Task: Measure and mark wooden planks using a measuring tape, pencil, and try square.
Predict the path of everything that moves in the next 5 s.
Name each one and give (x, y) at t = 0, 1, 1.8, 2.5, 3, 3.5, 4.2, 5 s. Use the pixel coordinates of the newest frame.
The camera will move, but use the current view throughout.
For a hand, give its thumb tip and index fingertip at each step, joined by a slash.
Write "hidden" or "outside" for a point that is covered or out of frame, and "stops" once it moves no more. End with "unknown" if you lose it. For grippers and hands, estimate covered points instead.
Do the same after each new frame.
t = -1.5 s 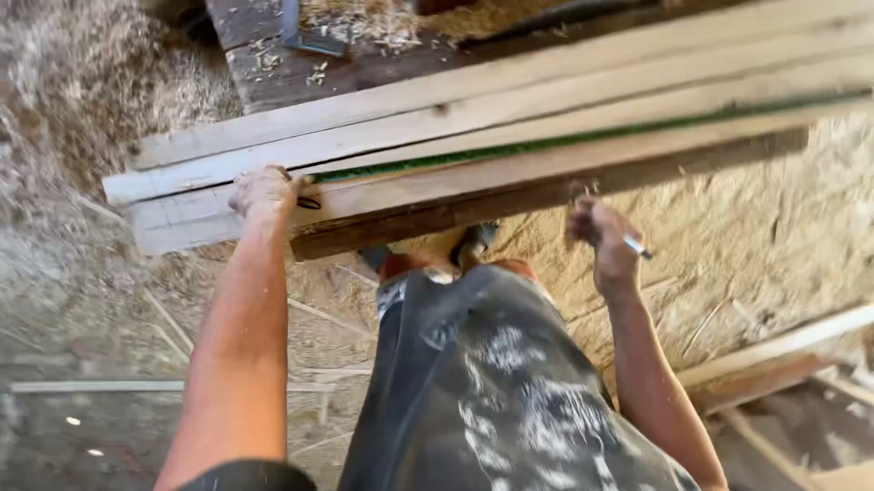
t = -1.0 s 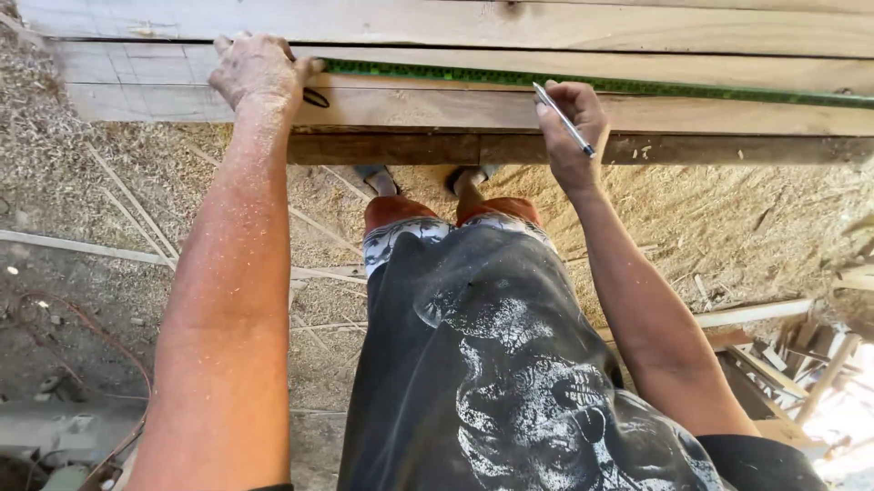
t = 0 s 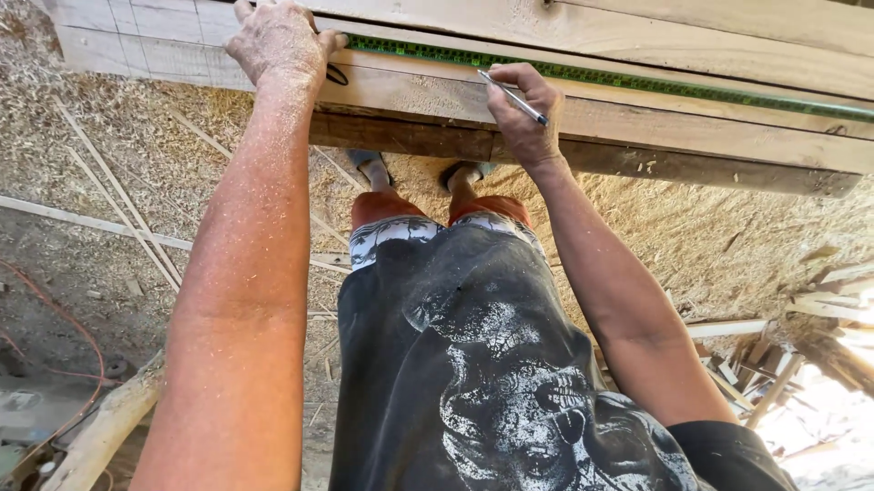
black tape measure with green blade: (444, 55) (440, 54) (435, 51) (401, 40) (401, 42) (465, 71) (511, 279) (658, 227)
silver marking pen: (513, 98) (507, 98) (501, 89) (438, 74) (444, 75) (544, 101) hidden hidden
left hand: (343, 41)/(300, 32) (344, 39)/(301, 31) (341, 39)/(299, 31) (347, 28)/(314, 33) (355, 32)/(319, 34) (364, 54)/(317, 54) (443, 287)/(437, 268) (641, 230)/(618, 207)
right hand: (496, 79)/(493, 76) (488, 78)/(485, 74) (482, 76)/(478, 71) (417, 62)/(413, 57) (420, 63)/(418, 59) (523, 81)/(503, 111) (665, 231)/(651, 233) (624, 242)/(617, 214)

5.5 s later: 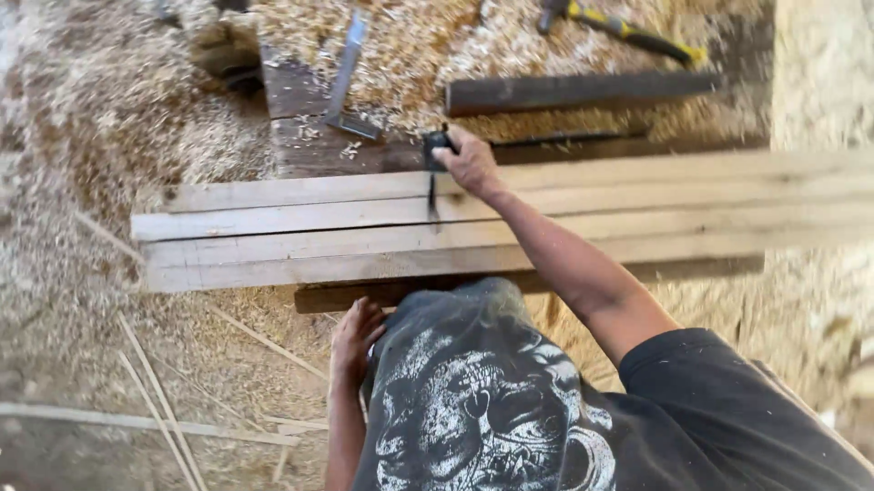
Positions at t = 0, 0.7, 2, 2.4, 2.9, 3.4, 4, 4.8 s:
black tape measure with green blade: (437, 149) (370, 67) stops
silver marking pen: hidden hidden (403, 222) (407, 225) (406, 227) (392, 189) (374, 140) (369, 173)
metal try square: (345, 79) (362, 66) (357, 182) (368, 175) (367, 177) (361, 171) (347, 156) (338, 158)
left hand: (356, 305)/(368, 298) (358, 425)/(368, 426) (347, 236)/(345, 187) (358, 249)/(375, 188) (358, 248)/(368, 181) (350, 246)/(365, 180) (348, 250)/(361, 184) (347, 255)/(352, 186)
right hand: (436, 151)/(445, 142) (385, 126)/(398, 104) (380, 224)/(383, 230) (384, 220)/(385, 222) (384, 224)/(384, 226) (404, 198)/(403, 219) (359, 128)/(361, 124) (358, 169)/(360, 160)

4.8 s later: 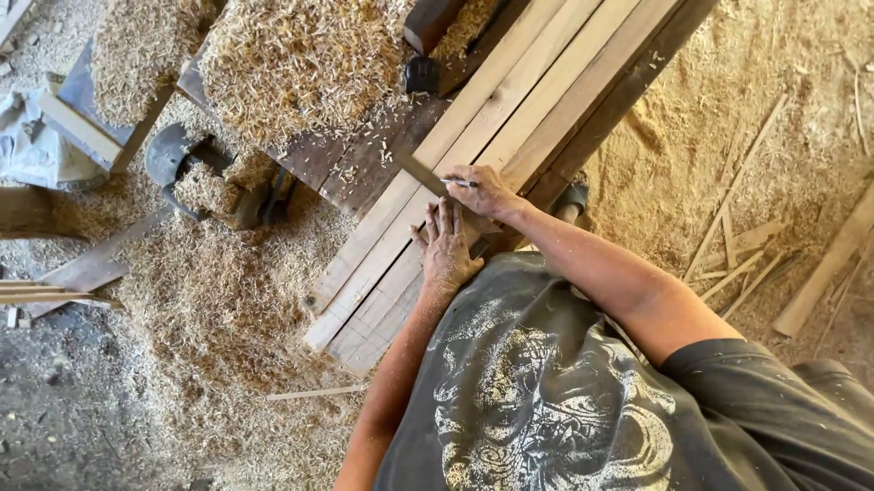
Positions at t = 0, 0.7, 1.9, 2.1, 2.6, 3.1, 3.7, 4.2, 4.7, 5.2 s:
silver marking pen: (460, 181) (508, 218) (517, 220) hidden hidden hidden hidden (466, 141) (460, 148) (504, 176)
metal try square: (433, 183) (448, 194) (455, 194) (455, 185) (459, 185) (459, 183) (464, 182) (453, 168) (455, 164) (470, 175)
left hand: (482, 265)/(452, 202) (479, 264)/(450, 203) (484, 258)/(454, 198) (492, 250)/(460, 193) (493, 256)/(465, 193) (497, 254)/(468, 192) (495, 251)/(471, 190) (497, 253)/(475, 187) (503, 250)/(479, 184) (505, 252)/(476, 188)
right hand: (450, 184)/(445, 175) (492, 222)/(492, 212) (508, 220)/(503, 219) (490, 214)/(498, 226) (494, 214)/(495, 220) (496, 211)/(496, 218) (503, 206)/(504, 215) (454, 141)/(452, 133) (453, 150)/(450, 143) (498, 179)/(492, 173)

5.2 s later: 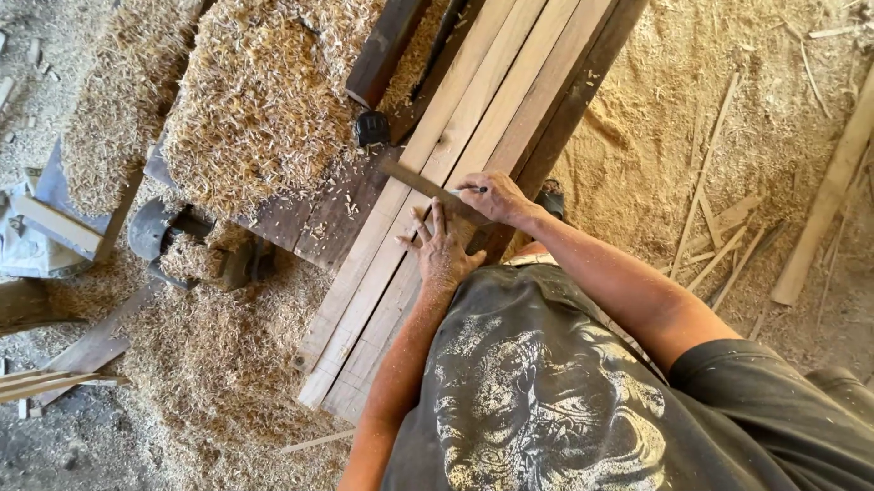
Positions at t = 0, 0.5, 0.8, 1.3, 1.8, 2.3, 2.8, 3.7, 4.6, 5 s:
silver marking pen: (470, 188) (517, 208) (511, 189) (482, 217) (474, 219) (512, 188) (475, 225) (492, 183) (454, 194) (482, 162)
metal try square: (437, 192) (447, 200) (446, 197) (225, 335) (231, 305) (224, 304) (228, 299) (235, 297) (241, 309) (243, 306)
left hand: (485, 262)/(445, 204) (488, 260)/(444, 203) (476, 260)/(452, 223) (307, 303)/(285, 312) (307, 296)/(289, 301) (302, 295)/(284, 299) (307, 294)/(290, 297) (313, 297)/(294, 301) (314, 308)/(299, 311) (316, 306)/(300, 310)
right hand: (464, 192)/(458, 187) (507, 216)/(503, 213) (503, 189)/(494, 187) (469, 217)/(465, 210) (460, 218)/(458, 214) (494, 184)/(492, 182) (463, 225)/(457, 221) (477, 182)/(472, 176) (441, 195)/(437, 193) (467, 161)/(462, 159)

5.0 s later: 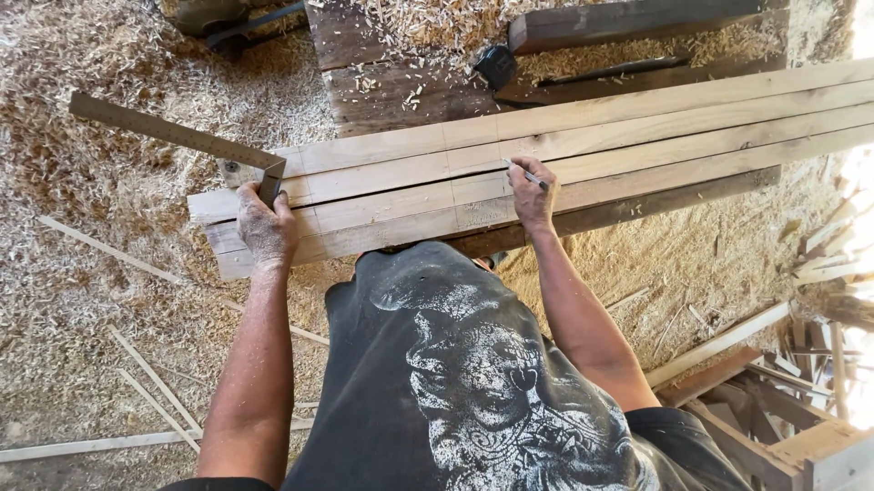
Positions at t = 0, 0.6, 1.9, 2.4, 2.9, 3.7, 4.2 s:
black tape measure with green blade: (494, 65) (494, 65) (494, 65) (494, 65) (494, 65) outside (556, 138)
silver marking pen: (527, 175) (484, 150) (503, 191) (522, 194) hidden hidden (567, 131)
metal try square: (191, 138) (181, 149) (542, 159) (547, 161) (477, 27) outside outside
left hand: (280, 195)/(258, 187) (280, 205)/(257, 197) (444, 229)/(460, 201) (459, 205)/(464, 186) (422, 81)/(411, 46) (428, 22)/outside (477, 161)/(449, 137)
right hand: (517, 165)/(511, 160) (469, 140)/(466, 134) (479, 192)/(474, 204) (504, 195)/(491, 197) (588, 278)/(571, 289) (571, 288)/(556, 297) (561, 136)/(550, 154)

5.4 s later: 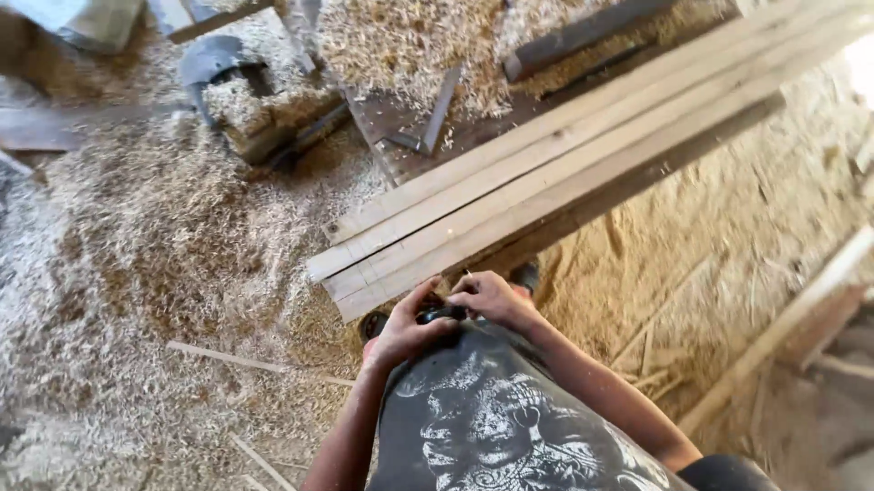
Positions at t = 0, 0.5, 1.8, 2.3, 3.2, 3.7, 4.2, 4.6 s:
black tape measure with green blade: (437, 314) (411, 342) (396, 232) (376, 244) (382, 234) stops
silver marking pen: hidden hidden (494, 165) (497, 161) (488, 157) (480, 181) (457, 204) (458, 205)
left hand: (450, 322)/(442, 277) (402, 351)/(408, 321) (286, 293)/(273, 290) (298, 290)/(286, 287) (321, 281)/(298, 283) stops
right hand: (452, 297)/(452, 300) (472, 320)/(465, 313) (482, 186)/(479, 182) (483, 186)/(481, 181) (474, 181)/(472, 178) (468, 163)/(462, 191) (437, 212)/(437, 210) (435, 212)/(436, 211)

